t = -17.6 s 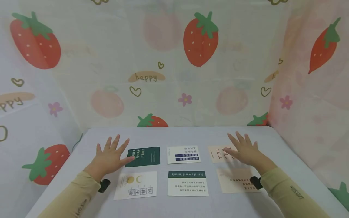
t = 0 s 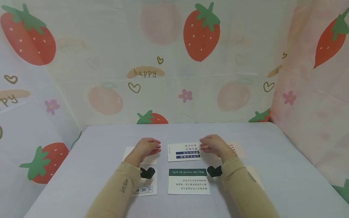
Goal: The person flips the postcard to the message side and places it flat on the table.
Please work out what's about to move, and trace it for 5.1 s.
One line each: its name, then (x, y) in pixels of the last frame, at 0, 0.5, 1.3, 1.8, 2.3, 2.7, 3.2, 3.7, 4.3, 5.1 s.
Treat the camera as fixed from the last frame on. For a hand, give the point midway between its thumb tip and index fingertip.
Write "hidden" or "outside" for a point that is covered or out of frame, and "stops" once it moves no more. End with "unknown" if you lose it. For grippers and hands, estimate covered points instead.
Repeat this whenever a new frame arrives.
left hand: (159, 141) (162, 144) (164, 145) (166, 146) (166, 146) (167, 146) (167, 147) (167, 147) (167, 147) (165, 144)

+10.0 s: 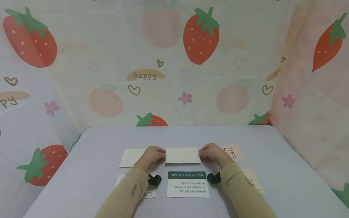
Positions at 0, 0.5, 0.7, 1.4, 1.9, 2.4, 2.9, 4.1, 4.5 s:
left hand: (165, 151) (165, 151) (165, 151) (165, 150) (168, 148) (176, 145) (188, 145) (206, 146) (207, 148)
right hand: (195, 151) (194, 150) (195, 150) (197, 149) (204, 143) (214, 141) (224, 142) (237, 146) (238, 147)

